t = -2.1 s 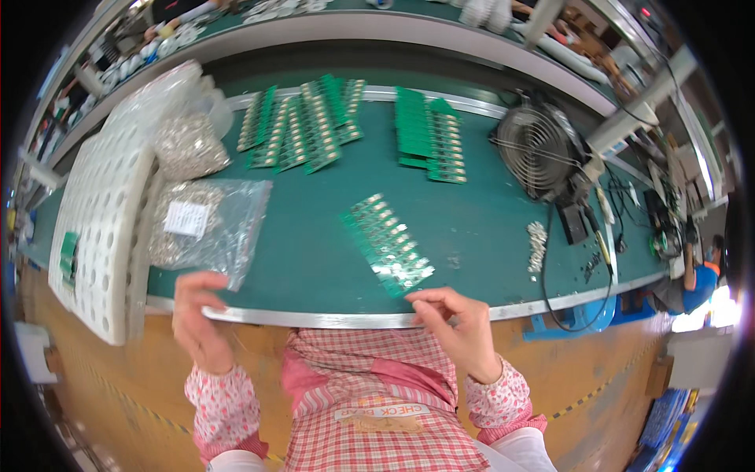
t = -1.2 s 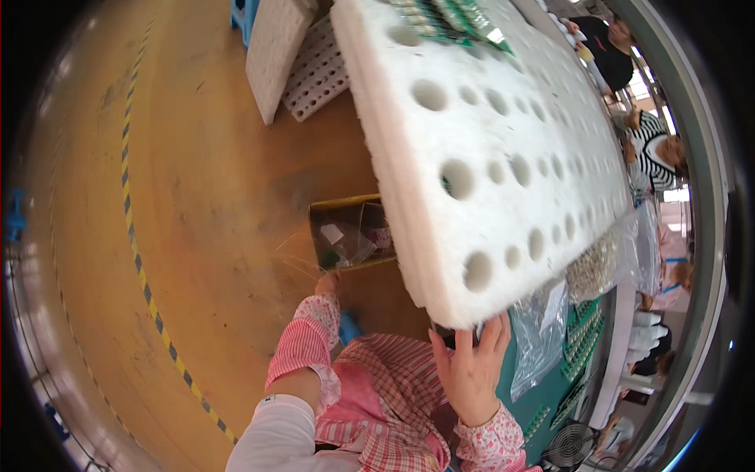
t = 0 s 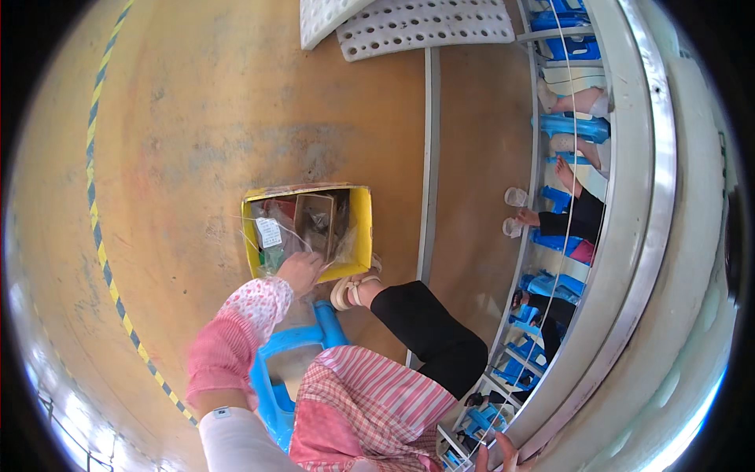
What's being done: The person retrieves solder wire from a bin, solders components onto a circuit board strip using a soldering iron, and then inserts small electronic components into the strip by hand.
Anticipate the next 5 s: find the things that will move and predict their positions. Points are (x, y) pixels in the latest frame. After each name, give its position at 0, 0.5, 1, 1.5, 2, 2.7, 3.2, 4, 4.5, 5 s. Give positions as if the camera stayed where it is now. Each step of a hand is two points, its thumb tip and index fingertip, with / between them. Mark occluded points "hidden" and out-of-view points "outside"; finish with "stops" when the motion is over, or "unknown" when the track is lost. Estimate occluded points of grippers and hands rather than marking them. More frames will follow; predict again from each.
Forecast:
yellow sticker sheet: hidden hidden hidden (307, 266) (294, 275) (315, 277) (329, 279) outside outside outside
left hand: (315, 272)/(319, 263) (327, 258)/(325, 259) (322, 254)/(321, 257) (313, 269)/(306, 269) (287, 268)/(283, 268) (339, 261)/(338, 253) (328, 261)/(326, 256) outside outside outside
right hand: (472, 453)/(485, 437) (484, 456)/(496, 448) (484, 458)/(504, 447) (482, 446)/(495, 433) (478, 434)/(497, 421) (479, 444)/(493, 431) (469, 445)/(486, 431) outside outside outside

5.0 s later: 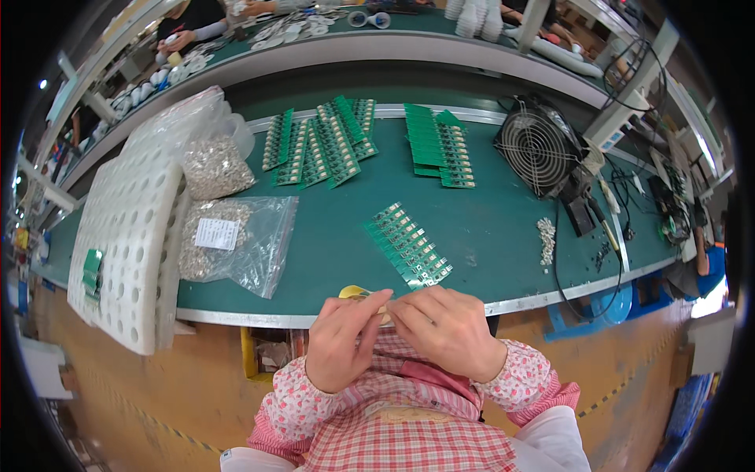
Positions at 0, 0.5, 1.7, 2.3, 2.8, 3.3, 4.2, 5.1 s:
yellow sticker sheet: (355, 295) (314, 279) hidden (225, 127) stops
tiny red and white sticker: hidden (425, 272) (428, 282) (428, 252) (435, 323) (437, 312) (446, 300) (433, 298)
left hand: (372, 320)/(383, 296) (307, 284)/(300, 262) (228, 136)/(226, 127) (407, 265)/(416, 275) (428, 319)/(433, 333) (429, 318)/(430, 317) (424, 310)/(429, 296) (425, 305)/(423, 302)
right hand: (401, 320)/(398, 312) (430, 274)/(424, 270) (436, 283)/(432, 279) (437, 259)/(436, 245) (447, 333)/(444, 319) (438, 320)/(444, 310) (449, 304)/(457, 297) (429, 305)/(439, 297)

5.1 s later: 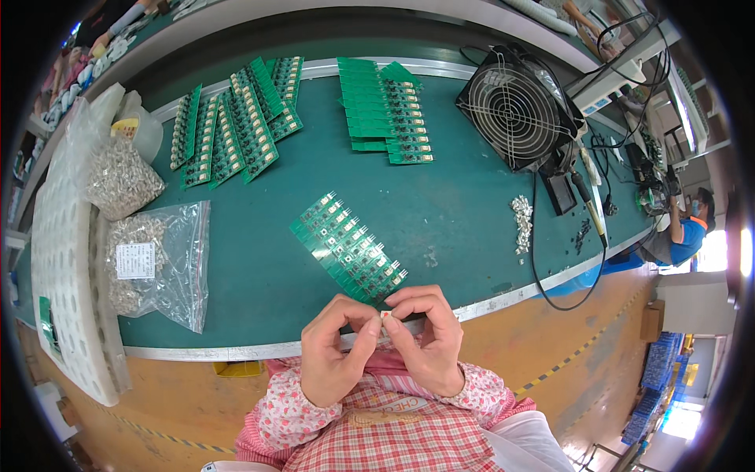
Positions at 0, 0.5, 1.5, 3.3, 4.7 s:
tiny red and white sticker: (386, 314) (377, 313) (377, 273) hidden hidden
left hand: (377, 323)/(374, 320) (370, 323)/(367, 322) (362, 320)/(365, 308) (363, 320)/(366, 311) (267, 337)/(264, 339)
right hand: (382, 323)/(392, 312) (395, 322)/(387, 314) (393, 285)/(391, 278) (408, 305)/(383, 270) (276, 395)/(250, 393)

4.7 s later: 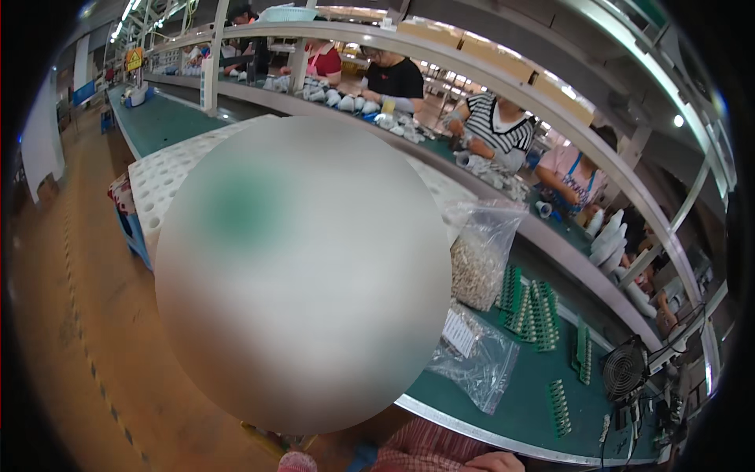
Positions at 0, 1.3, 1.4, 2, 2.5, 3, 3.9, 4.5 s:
solder wire: hidden hidden hidden hidden (548, 437) (559, 461) (528, 427) (525, 436)
left hand: (310, 439)/(302, 438) outside outside unknown
right hand: outside/(469, 471) outside outside outside (552, 456)/(560, 451) (556, 467)/(564, 462) (571, 445)/(577, 439) (560, 433)/(568, 425)

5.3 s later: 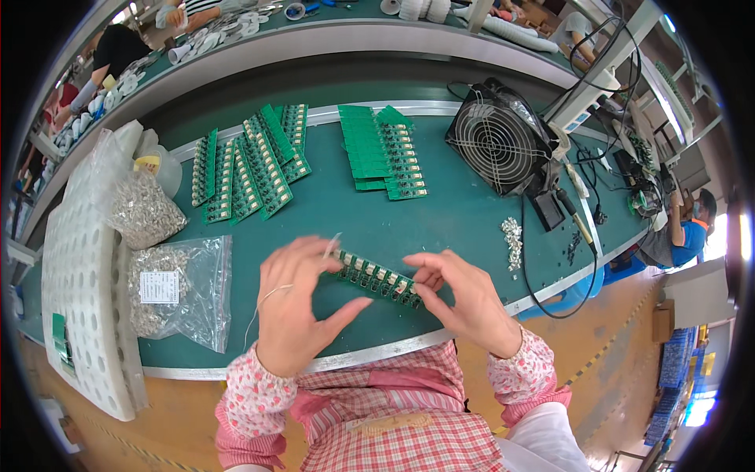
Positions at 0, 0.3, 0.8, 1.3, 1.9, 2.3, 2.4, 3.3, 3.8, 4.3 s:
green circuit board strip: (372, 278) (383, 288) (363, 269) (375, 283) (376, 292) (377, 296) (380, 308) (378, 325) (368, 320) (364, 326)
solder wire: (278, 288) (329, 261) (308, 226) (375, 244) (393, 262) (323, 247) (330, 270) (317, 299) (302, 292) (299, 298)
small silver connector: hidden hidden hidden (515, 275) (429, 278) stops
left hand: (353, 294)/(337, 273) (392, 300)/(389, 272) (370, 272)/(357, 259) (377, 279)/(384, 259) (381, 291)/(385, 277) (380, 308)/(384, 291) (389, 323)/(384, 305) (388, 334)/(382, 322) (370, 327)/(364, 310) (367, 332)/(363, 314)
right hand: (421, 291)/(412, 262) (412, 303)/(411, 272) (518, 274)/(526, 262) (516, 281)/(521, 276) (450, 276)/(446, 270) (424, 309)/(426, 295) (420, 319)/(424, 305) (452, 308)/(454, 294) (435, 291)/(439, 274) (440, 291)/(444, 275)

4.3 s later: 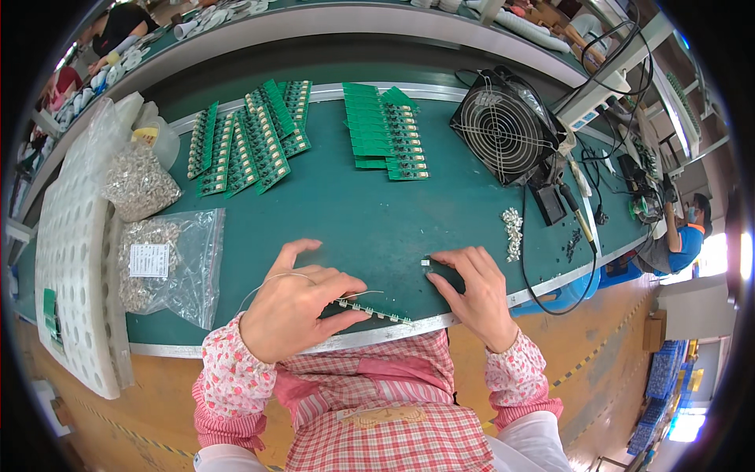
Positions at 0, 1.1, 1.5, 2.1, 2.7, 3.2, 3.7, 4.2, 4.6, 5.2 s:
green circuit board strip: (356, 308) (353, 314) (352, 313) (351, 311) (351, 313) (351, 313) (361, 307) (366, 288) stops
solder wire: (290, 275) (273, 315) (277, 320) (274, 320) (273, 325) (275, 325) (285, 278) (300, 242) (301, 243) (303, 251)
soldering iron: (574, 209) (552, 306) (483, 342) (475, 343) (468, 328) (466, 328) (515, 299) (444, 276) (452, 268) (447, 269)
small silver connector: (426, 262) (426, 262) (426, 262) (426, 262) (426, 262) (426, 262) (426, 262) (422, 264) (412, 275) (392, 294)
left hand: (359, 314)/(356, 295) (350, 334)/(350, 312) (346, 335)/(346, 317) (348, 334)/(346, 315) (347, 338)/(346, 320) (347, 337)/(346, 319) (354, 313)/(351, 296) (363, 292)/(356, 276) (365, 293)/(358, 277) (370, 295)/(360, 280)
right hand: (436, 277)/(441, 260) (541, 293)/(543, 288) (455, 344)/(474, 326) (447, 348)/(466, 329) (438, 328)/(459, 322) (438, 327)/(456, 322) (496, 292)/(506, 276) (434, 275)/(431, 262) (439, 266)/(440, 256) (403, 294)/(422, 252)

